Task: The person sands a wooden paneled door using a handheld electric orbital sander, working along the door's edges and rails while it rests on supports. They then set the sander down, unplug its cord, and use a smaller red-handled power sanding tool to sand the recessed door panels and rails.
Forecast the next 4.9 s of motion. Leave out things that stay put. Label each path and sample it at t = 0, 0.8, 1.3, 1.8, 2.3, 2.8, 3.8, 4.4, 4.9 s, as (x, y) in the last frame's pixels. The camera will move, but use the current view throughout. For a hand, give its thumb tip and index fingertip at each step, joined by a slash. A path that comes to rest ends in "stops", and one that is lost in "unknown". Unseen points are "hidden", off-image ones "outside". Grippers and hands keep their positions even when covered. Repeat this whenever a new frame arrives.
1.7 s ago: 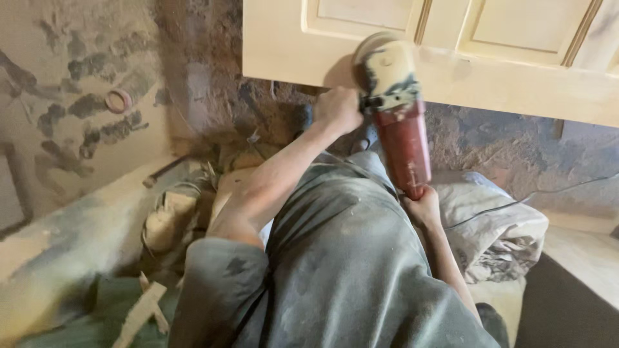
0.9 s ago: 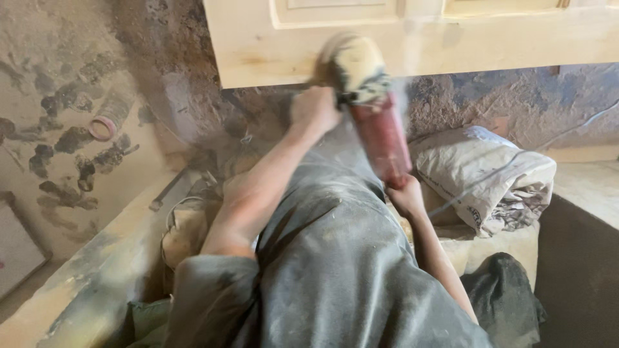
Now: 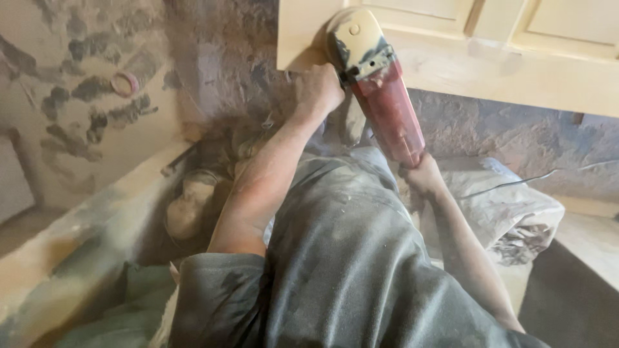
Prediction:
red and cream electric sander: (376, 87) (334, 98) (391, 117) (321, 73) (388, 126) (323, 112) (407, 139) (367, 115) (469, 138)
left hand: (334, 86)/(333, 84) (299, 106)/(294, 104) (352, 120)/(347, 120) (282, 78)/(282, 73) (348, 126)/(343, 124) (291, 121)/(290, 116) (367, 128)/(367, 128) (335, 110)/(327, 107) (442, 113)/(439, 115)
right hand: (402, 169)/(406, 163) (385, 172)/(392, 164) (405, 199)/(409, 191) (380, 145)/(382, 138) (401, 205)/(407, 196) (373, 180)/(378, 171) (397, 219)/(400, 221) (381, 201)/(386, 197) (431, 215)/(433, 218)

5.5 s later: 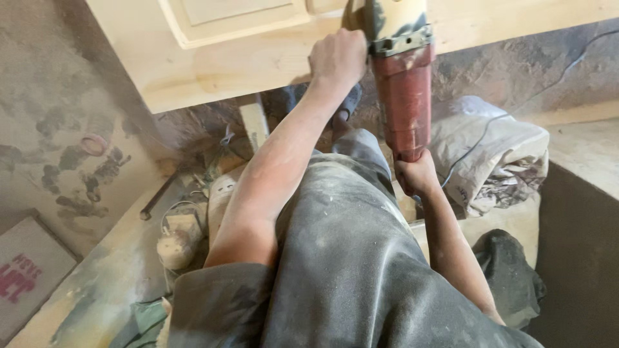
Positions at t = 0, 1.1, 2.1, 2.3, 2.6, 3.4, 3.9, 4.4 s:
red and cream electric sander: (401, 68) (290, 86) (440, 75) (463, 82) (424, 83) (318, 103) (339, 111) (418, 101)
left hand: (353, 51)/(352, 53) (248, 91)/(243, 92) (397, 66)/(395, 64) (420, 64)/(419, 67) (379, 75)/(377, 78) (271, 114)/(269, 113) (293, 116)/(292, 116) (375, 87)/(375, 89)
right hand: (398, 164)/(400, 163) (340, 169)/(347, 161) (429, 170)/(432, 169) (443, 174)/(445, 167) (422, 174)/(424, 170) (361, 182)/(365, 177) (369, 188)/(378, 176) (410, 188)/(413, 188)

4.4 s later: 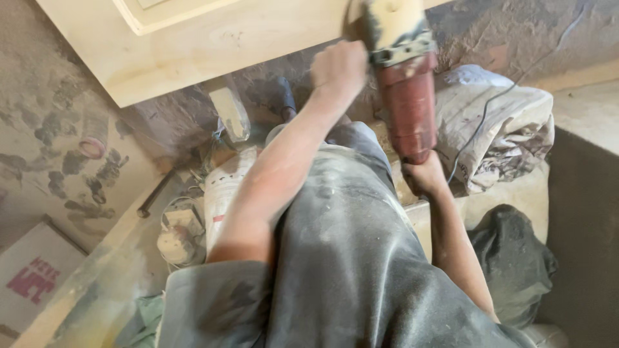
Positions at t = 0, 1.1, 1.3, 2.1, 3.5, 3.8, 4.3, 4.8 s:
red and cream electric sander: (403, 72) (312, 72) (287, 79) (300, 79) (429, 18) (377, 32) (360, 52) (434, 41)
left hand: (354, 60)/(354, 63) (257, 86)/(259, 88) (235, 100)/(238, 101) (261, 94)/(256, 93) (375, 23)/(373, 27) (328, 41)/(324, 45) (318, 68)/(314, 69) (390, 46)/(386, 48)
right hand: (404, 166)/(408, 166) (359, 155)/(365, 148) (344, 155)/(350, 141) (359, 157)/(367, 149) (452, 123)/(456, 122) (414, 126)/(418, 120) (409, 139)/(416, 129) (462, 133)/(466, 124)

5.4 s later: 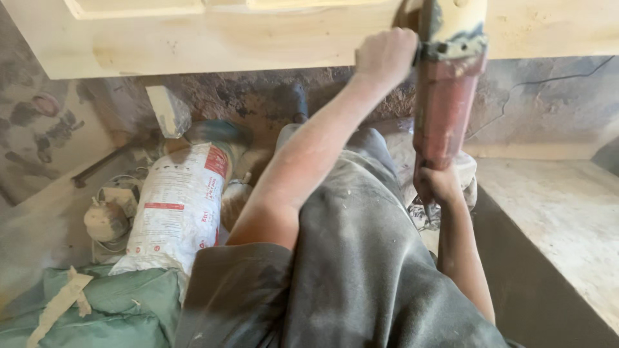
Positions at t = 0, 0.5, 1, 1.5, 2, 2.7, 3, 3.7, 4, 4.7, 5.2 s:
red and cream electric sander: (450, 70) (324, 54) (300, 81) (490, 88) (534, 76) (368, 64) (410, 73) (608, 90) (579, 93) (449, 79) (461, 101)
left hand: (399, 48)/(397, 52) (281, 53)/(274, 52) (260, 86)/(254, 83) (455, 73)/(451, 72) (492, 54)/(490, 56) (333, 70)/(324, 70) (375, 72)/(365, 73) (575, 64)/(570, 64) (547, 69)/(541, 73) (405, 78)/(398, 81) (428, 102)/(421, 99)
right hand: (422, 171)/(422, 161) (356, 151)/(360, 148) (341, 169)/(349, 162) (465, 180)/(467, 178) (491, 172)/(491, 169) (408, 154)/(410, 144) (434, 168)/(436, 164) (546, 180)/(546, 173) (531, 183)/(530, 174) (454, 169)/(457, 168) (466, 184)/(469, 173)

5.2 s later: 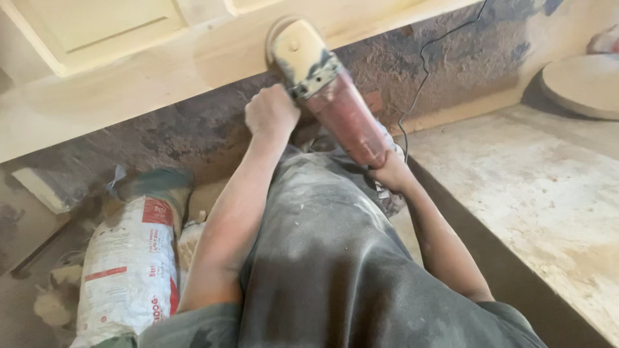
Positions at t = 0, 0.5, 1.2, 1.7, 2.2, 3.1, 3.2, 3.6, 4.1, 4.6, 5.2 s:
red and cream electric sander: (327, 95) (432, 79) (325, 76) (236, 101) (175, 126) (211, 79) (183, 84) (199, 93) (255, 93) (191, 102) (402, 51)
left hand: (289, 106)/(283, 105) (390, 71)/(391, 75) (276, 89)/(277, 91) (188, 127)/(193, 127) (146, 147)/(139, 148) (169, 92)/(167, 99) (148, 101)/(144, 107) (166, 113)/(160, 121) (210, 104)/(208, 108) (154, 122)/(147, 121) (371, 51)/(360, 49)
right hand: (369, 171)/(371, 159) (431, 168)/(431, 163) (368, 159)/(369, 155) (305, 169)/(313, 161) (261, 179)/(269, 168) (280, 158)/(288, 154) (262, 160)/(272, 157) (277, 167)/(284, 160) (304, 176)/(309, 173) (273, 165)/(275, 156) (418, 145)/(418, 138)

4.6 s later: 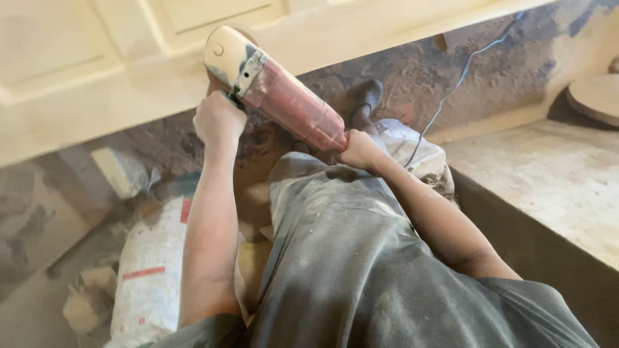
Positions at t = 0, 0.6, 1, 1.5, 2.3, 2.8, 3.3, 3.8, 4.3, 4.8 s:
red and cream electric sander: (271, 89) (469, 50) (574, 22) (454, 21) (443, 44) (483, 49) outside (564, 33) (474, 56) (377, 77)
left hand: (236, 105)/(228, 105) (446, 46)/(435, 44) outside/(536, 3) (423, 26)/(414, 24) (416, 52)/(407, 46) (456, 45)/(450, 47) outside (531, 10)/(526, 19) (434, 51)/(432, 55) (343, 94)/(337, 92)
right hand: (340, 155)/(340, 147) (478, 141)/(476, 135) (543, 124)/(540, 117) (484, 116)/(485, 118) (472, 132)/(468, 129) (497, 138)/(496, 132) (579, 118)/(576, 107) (540, 131)/(536, 123) (485, 145)/(488, 146) (434, 141)/(434, 136)

